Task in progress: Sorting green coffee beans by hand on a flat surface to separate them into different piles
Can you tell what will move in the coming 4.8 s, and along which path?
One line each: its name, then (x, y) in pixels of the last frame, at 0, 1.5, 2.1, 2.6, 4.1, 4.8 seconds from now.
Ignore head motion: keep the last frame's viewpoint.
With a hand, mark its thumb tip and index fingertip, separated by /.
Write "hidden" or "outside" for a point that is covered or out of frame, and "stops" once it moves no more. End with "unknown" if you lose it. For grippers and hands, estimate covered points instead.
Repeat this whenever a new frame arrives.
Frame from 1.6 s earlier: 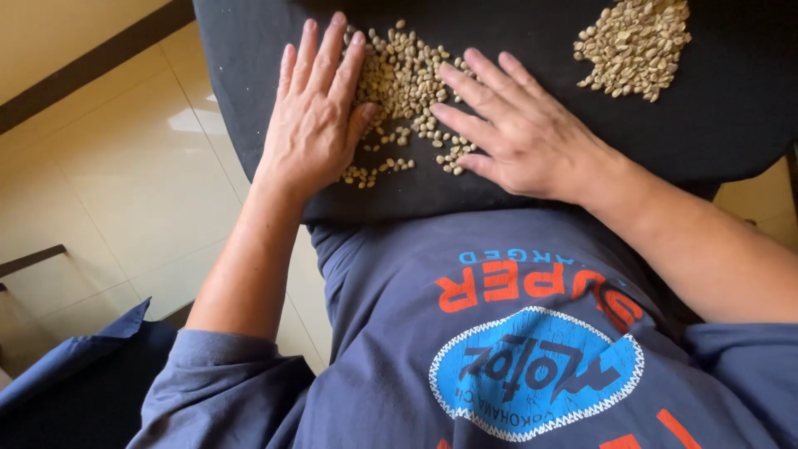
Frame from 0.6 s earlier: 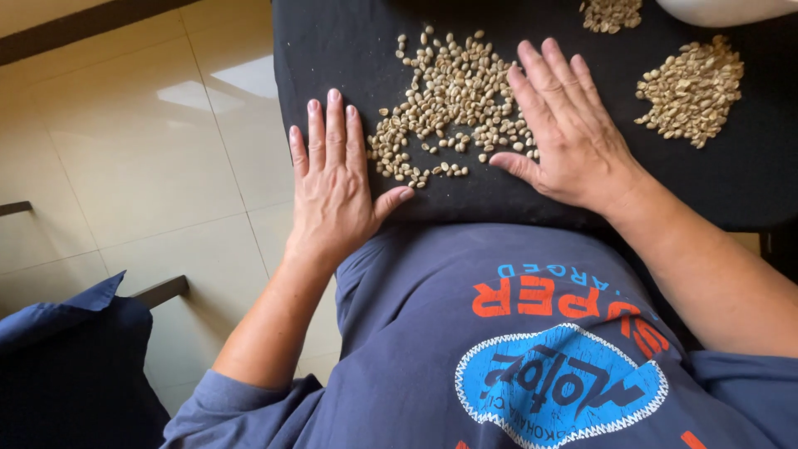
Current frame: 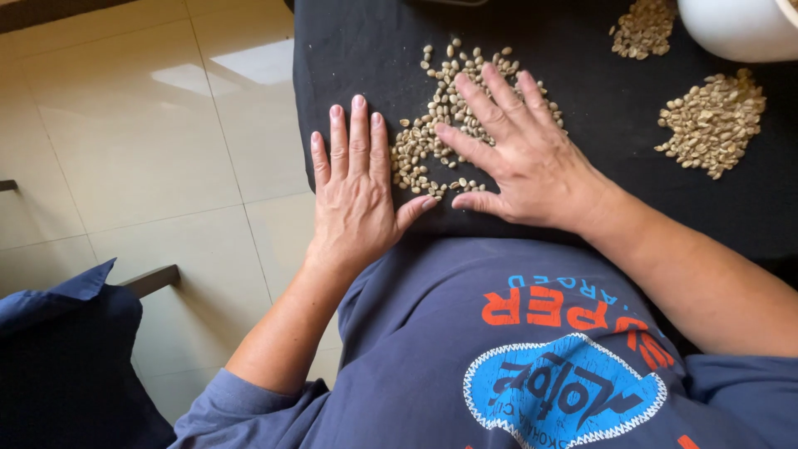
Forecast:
batch of green coffee beans: (455, 118) (443, 131) (453, 137) (493, 133) (495, 117) hidden
left hand: (439, 197)/(377, 116) (439, 199)/(381, 118) (444, 206)/(393, 93) (498, 159)/(479, 61) (481, 148)/(462, 87) (533, 155)/(542, 95)
right hand: (451, 205)/(438, 127) (449, 184)/(449, 80) (498, 143)/(478, 101) (477, 215)/(515, 99) outside outside

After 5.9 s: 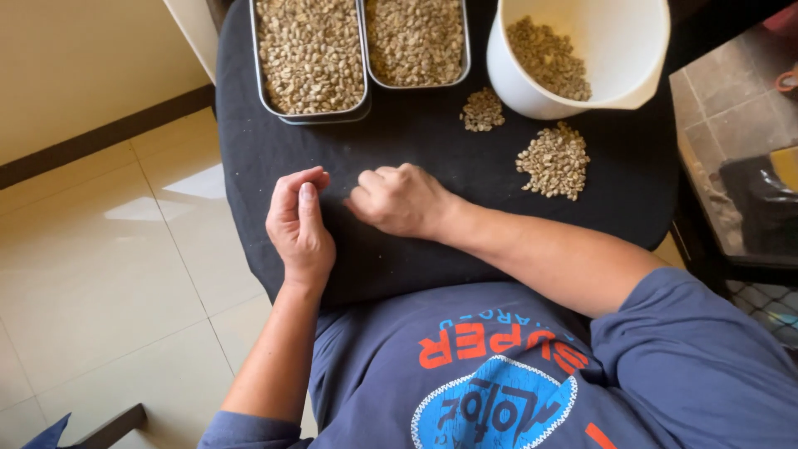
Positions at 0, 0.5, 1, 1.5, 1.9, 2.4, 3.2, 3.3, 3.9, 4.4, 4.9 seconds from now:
batch of green coffee beans: (368, 200) (394, 204) (406, 202) (364, 213) (360, 221) (388, 220) (394, 217) (394, 217) (411, 212) (419, 216) (420, 217)
left hand: (302, 183)/(318, 168) (305, 185)/(324, 176) (394, 198)/(396, 176) (359, 210)/(359, 198) (294, 198)/(305, 188) (299, 199)/(310, 190) (292, 200)/(307, 195) (294, 200)/(308, 195) (298, 198)/(310, 191) (299, 198)/(311, 192) (292, 201)/(307, 196)
right hand: (353, 198)/(370, 203) outside/(428, 20) (432, 44)/(421, 57) (399, 214)/(394, 176) (361, 235)/(354, 225) (398, 214)/(397, 215) (407, 106)/(395, 98) (395, 168)/(386, 153) (418, 220)/(415, 217) (435, 202)/(428, 206) (419, 66)/(412, 64)

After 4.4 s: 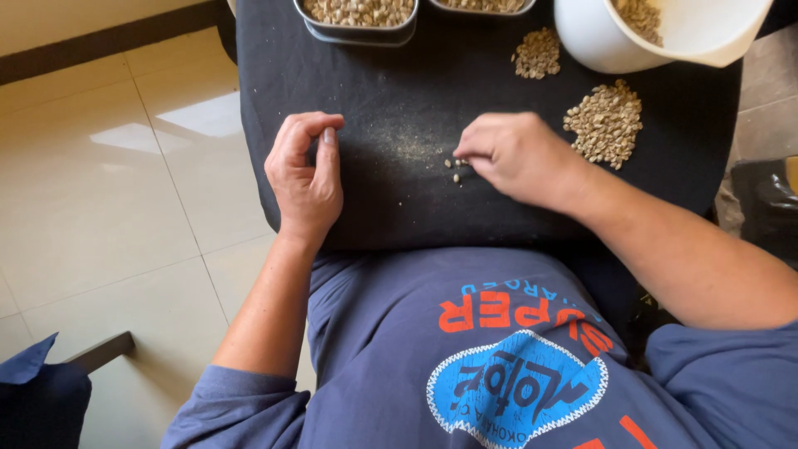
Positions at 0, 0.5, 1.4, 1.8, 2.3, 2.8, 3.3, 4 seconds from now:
batch of green coffee beans: (456, 165) (460, 165) (488, 161) (487, 162) (493, 164) (492, 171) (495, 171) hidden
right hand: (470, 154)/(462, 158) outside (491, 171)/(487, 172) (494, 149)/(490, 153) outside/(519, 9) (495, 179)/(489, 177) (500, 144)/(495, 148) (497, 174)/(489, 171)

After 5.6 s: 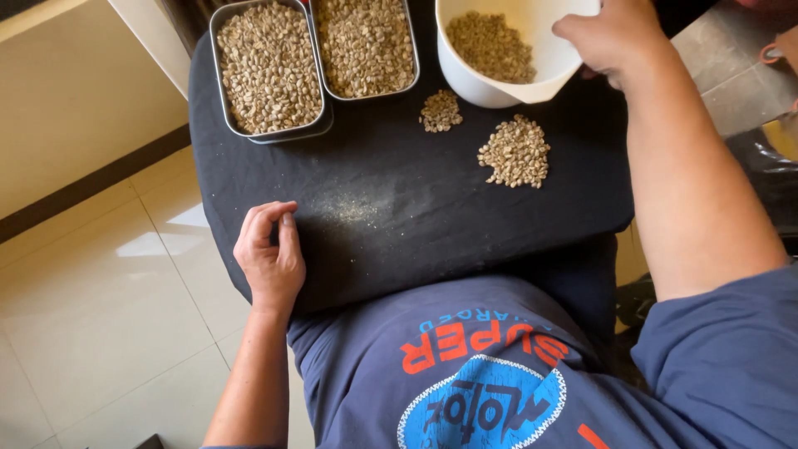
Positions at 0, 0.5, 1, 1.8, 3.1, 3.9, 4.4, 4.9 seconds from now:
white plastic mixing bowl: (514, 40) hidden hidden (504, 58) (543, 64) (545, 76) stops
handful of green coffee beans: hidden hidden hidden (491, 100) (364, 192) (362, 197) stops
left hand: (282, 213)/(294, 208) (287, 214)/(298, 210) (503, 92)/(497, 88) (511, 110)/(486, 117) (386, 204)/(365, 195) (398, 232)/(364, 168) (379, 232)/(344, 173) (378, 236)/(344, 177)

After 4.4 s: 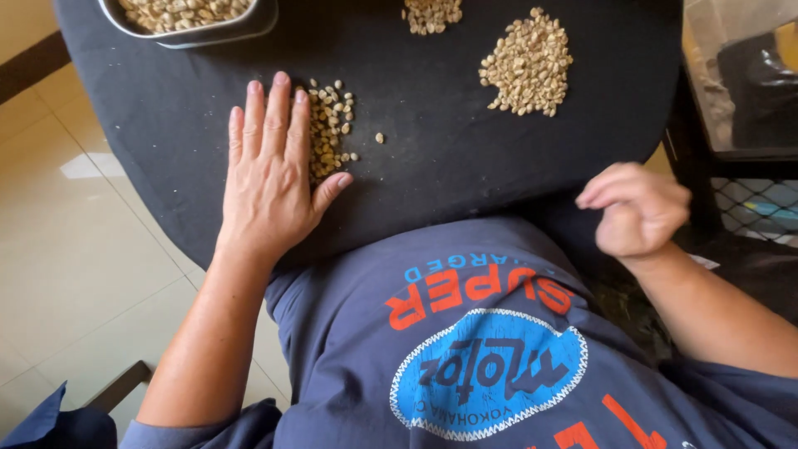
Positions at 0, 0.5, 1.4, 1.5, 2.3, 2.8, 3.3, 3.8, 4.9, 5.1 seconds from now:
handful of green coffee beans: (322, 127) (319, 129) (334, 126) (310, 122) (299, 136) (289, 144) (277, 148) (269, 144) stops
left hand: (353, 175)/(301, 93) (351, 179)/(302, 99) (387, 178)/(333, 86) (393, 197)/(346, 106) (323, 206)/(227, 135) (269, 193)/(184, 140) (202, 189)/(177, 149) stops
right hand: (609, 192)/(591, 209) (488, 183)/(476, 185) (518, 230)/(501, 217) (503, 232)/(478, 215) (373, 213)/(361, 113) (373, 211)/(359, 118) (314, 217)/(283, 125) (275, 140)/(276, 140) (350, 115)/(346, 110) (345, 125)/(344, 122)

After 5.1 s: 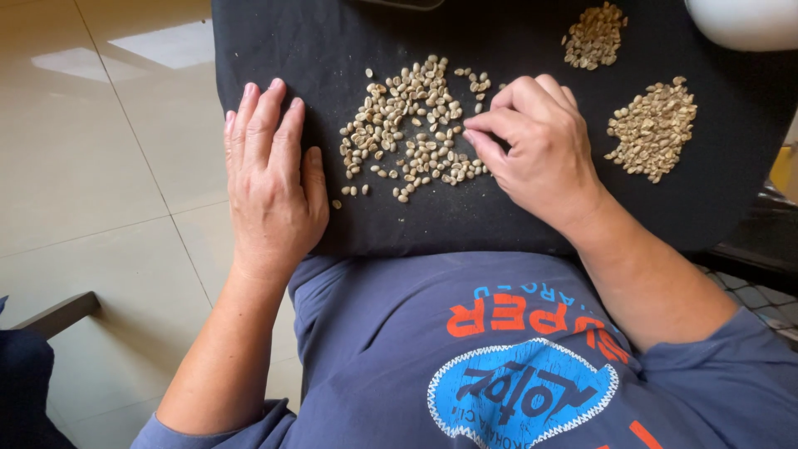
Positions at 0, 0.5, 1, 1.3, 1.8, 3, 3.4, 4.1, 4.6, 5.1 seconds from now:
handful of green coffee beans: (414, 127) (414, 127) (414, 127) (414, 127) (414, 127) (414, 127) (414, 127) (421, 124) (395, 132) (392, 126)
left hand: (305, 149)/(300, 104) (307, 146)/(303, 104) (305, 147)/(301, 106) (306, 147)/(301, 105) (309, 147)/(303, 105) (313, 147)/(306, 104) (320, 150)/(309, 105) (436, 224)/(416, 129) (243, 132)/(240, 90) (212, 136)/(221, 99)
right hand: (467, 127)/(472, 124) (599, 37)/(596, 34) (414, 125)/(419, 122) (478, 80)/(485, 85) (548, 106)/(544, 97) (568, 135)/(567, 138) (638, 123)/(633, 117) (441, 223)/(437, 131) (412, 191)/(419, 88) (411, 212)/(402, 119)

